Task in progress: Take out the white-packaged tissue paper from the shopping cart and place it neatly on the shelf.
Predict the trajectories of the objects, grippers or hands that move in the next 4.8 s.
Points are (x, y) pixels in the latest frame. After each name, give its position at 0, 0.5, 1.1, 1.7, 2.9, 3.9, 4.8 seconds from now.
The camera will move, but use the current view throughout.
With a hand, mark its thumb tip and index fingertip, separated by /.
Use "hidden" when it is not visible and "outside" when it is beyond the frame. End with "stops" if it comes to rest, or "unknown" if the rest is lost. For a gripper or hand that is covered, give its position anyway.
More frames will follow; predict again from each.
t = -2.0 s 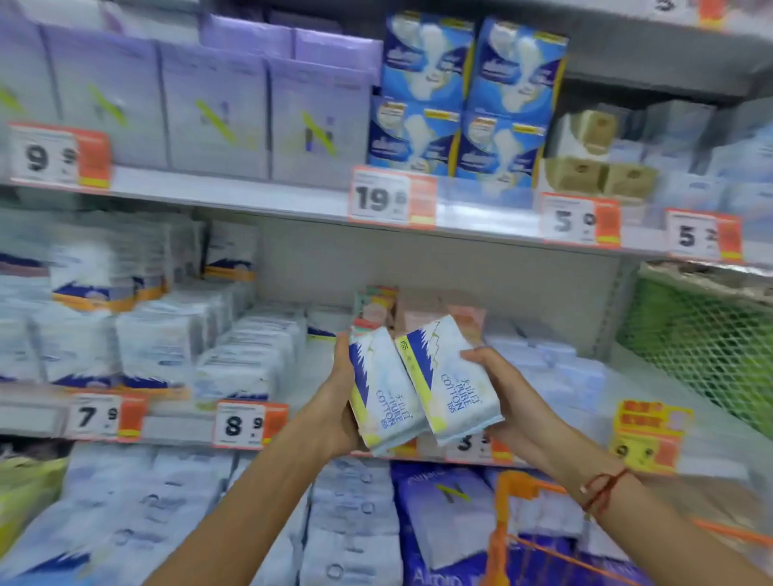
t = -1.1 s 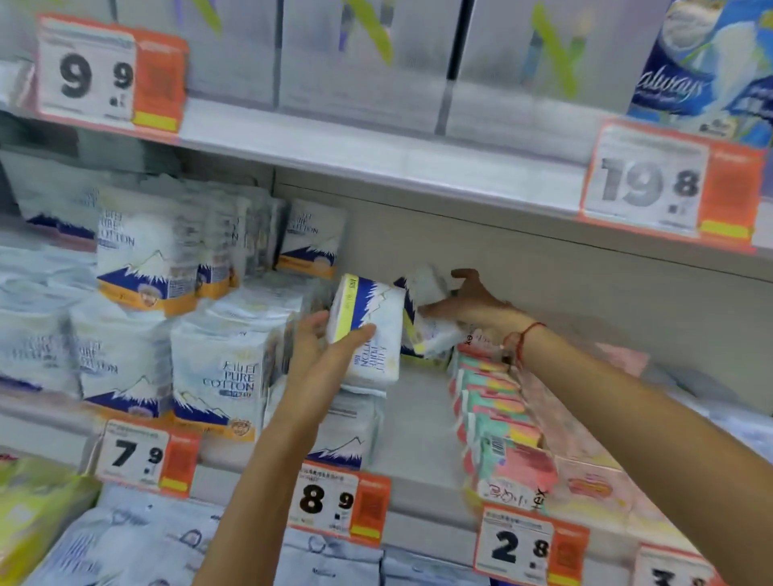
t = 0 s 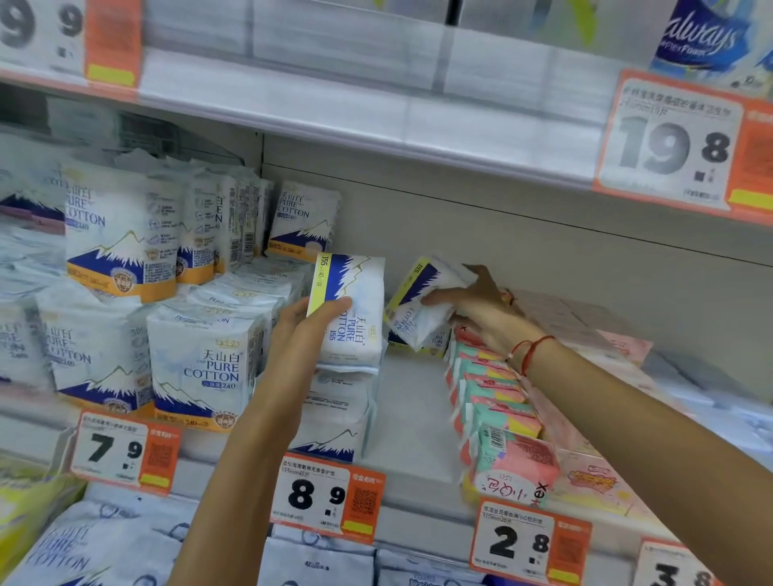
white tissue pack with yellow stripe: (425, 301) (415, 295) (417, 336) (413, 352) (454, 362) (454, 362) hidden
white tissue pack with yellow stripe: (349, 309) (331, 306) (339, 309) (346, 309) (458, 306) (436, 342) (419, 371)
left hand: (346, 302)/(333, 296) (330, 297)/(318, 295) (338, 296)/(327, 293) (344, 296)/(336, 294) (444, 322)/(447, 283) (409, 332)/(417, 293) (398, 357)/(410, 330)
right hand: (418, 299)/(446, 276) (417, 289)/(442, 264) (411, 337)/(414, 283) (427, 350)/(404, 310) (484, 268)/(466, 286) (438, 344)/(444, 327) (429, 371)/(414, 331)

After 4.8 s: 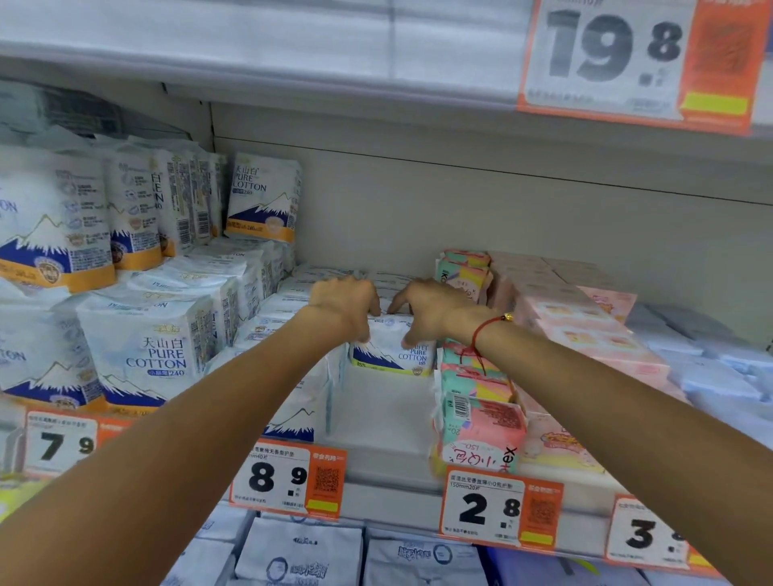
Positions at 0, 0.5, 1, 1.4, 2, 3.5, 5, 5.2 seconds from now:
left hand: (367, 331)/(379, 302) (408, 320)/(418, 299) outside outside outside outside (503, 477)/(509, 474) (377, 471)/(381, 420)
right hand: (400, 342)/(385, 303) (467, 326)/(446, 311) outside outside outside outside outside/(724, 576) outside/(523, 526)

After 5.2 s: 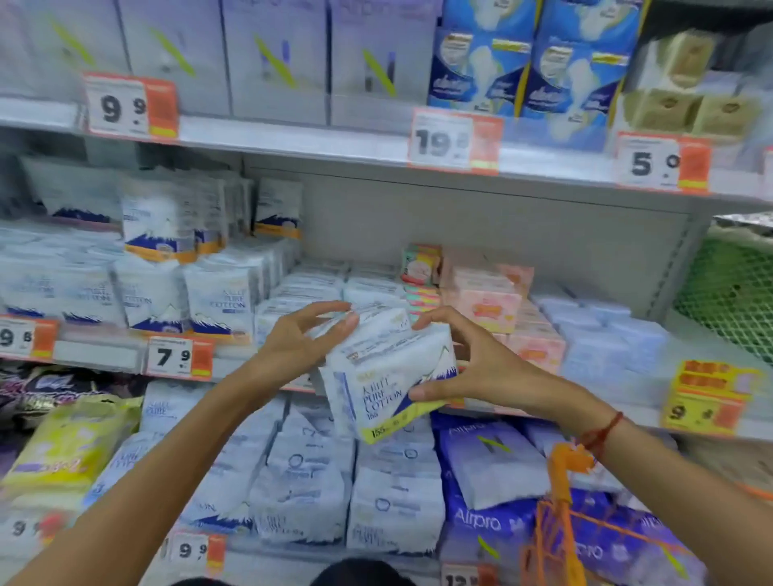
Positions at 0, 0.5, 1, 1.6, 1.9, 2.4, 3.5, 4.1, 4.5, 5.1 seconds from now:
white tissue pack with yellow stripe: (356, 344) (370, 286) (366, 298) (366, 300) (370, 314) (367, 312) hidden hidden hidden hidden
white tissue pack with yellow stripe: (396, 382) (433, 254) (406, 248) (423, 239) (422, 241) (394, 255) (365, 317) (372, 332) (366, 337) (371, 340)
left hand: (356, 315)/(359, 306) (381, 280)/(376, 259) (366, 306)/(374, 280) (358, 307)/(379, 273) (364, 325)/(382, 290) (335, 278)/(336, 253) (328, 334)/(332, 304) (327, 328)/(334, 304) (341, 336)/(345, 305) (367, 331)/(372, 301)
right hand: (416, 398)/(416, 336) (432, 259)/(463, 241) (403, 253)/(401, 254) (420, 238)/(416, 244) (418, 242)/(414, 248) (396, 255)/(401, 257) (365, 333)/(366, 290) (370, 340)/(369, 303) (365, 335)/(359, 313) (404, 330)/(399, 305)

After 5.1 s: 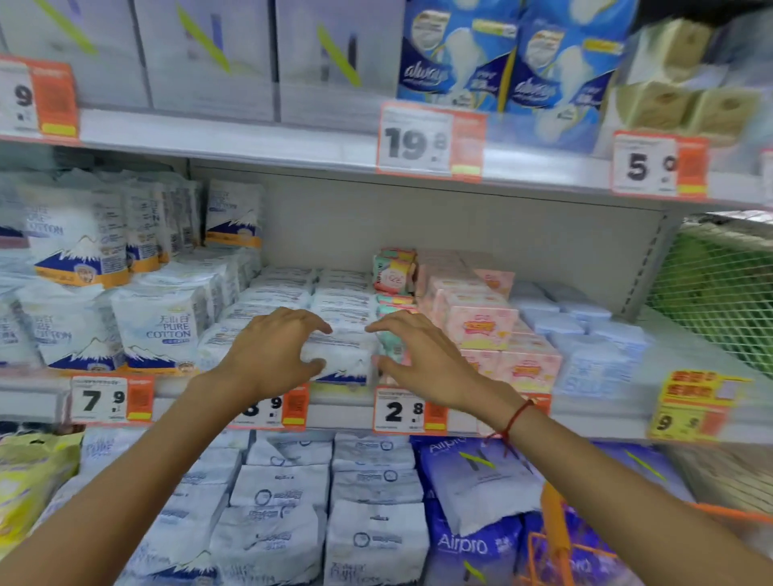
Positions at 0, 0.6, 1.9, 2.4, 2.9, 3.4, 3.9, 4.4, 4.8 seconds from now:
white tissue pack with yellow stripe: hidden outside outside outside (641, 552) (560, 476) (326, 399) (250, 244) (223, 258)
white tissue pack with yellow stripe: hidden outside outside outside outside (738, 556) (469, 460) (323, 266) (315, 245)
left hand: (330, 356)/(335, 320) (681, 553)/(694, 554) outside outside/(674, 489) (591, 524)/(597, 478) (532, 452)/(503, 391) (314, 396)/(291, 331) (255, 236)/(236, 242) (218, 261)/(231, 259)
right hand: (372, 353)/(365, 324) (736, 579)/(710, 576) outside outside outside (729, 541)/(691, 491) (513, 453)/(459, 404) (341, 270)/(340, 271) (329, 221)/(331, 236)

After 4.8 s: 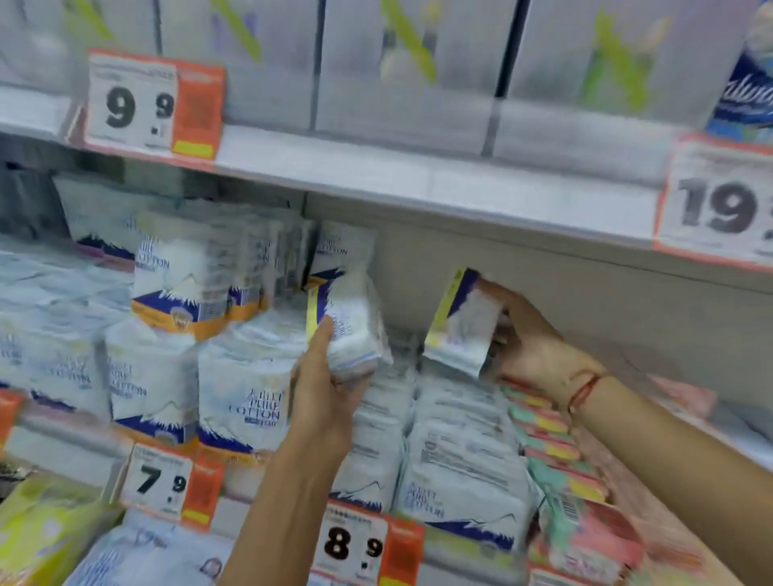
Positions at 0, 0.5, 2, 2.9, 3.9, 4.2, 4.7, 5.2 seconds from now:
white tissue pack with yellow stripe: (347, 324) (365, 333) (428, 321) (395, 326) (384, 319) stops
white tissue pack with yellow stripe: (465, 321) (427, 337) (381, 305) hidden hidden hidden hidden hidden
left hand: (336, 323)/(348, 320) (354, 331)/(366, 328) (392, 342)/(385, 309) (373, 321)/(386, 295) outside unknown
right hand: (476, 287)/(480, 309) (395, 329)/(400, 305) (439, 340)/(438, 304) (393, 353)/(414, 332) outside unknown

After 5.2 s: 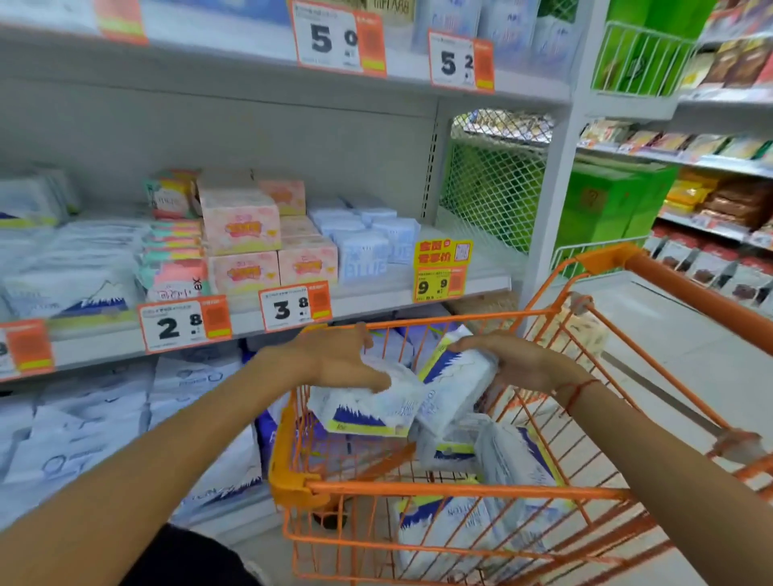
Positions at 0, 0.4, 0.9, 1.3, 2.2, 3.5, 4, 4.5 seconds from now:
white tissue pack with yellow stripe: (366, 396) (305, 269) outside outside outside stops
white tissue pack with yellow stripe: (455, 379) (401, 297) (66, 225) (22, 183) outside outside outside outside
left hand: (389, 383)/(373, 348) (297, 242)/(300, 277) outside outside (9, 216)/outside outside outside outside
right hand: (453, 347)/(446, 357) (428, 260)/(414, 267) (156, 193)/(122, 208) (47, 149)/(77, 172) (44, 126)/(40, 163) outside outside (3, 245)/outside

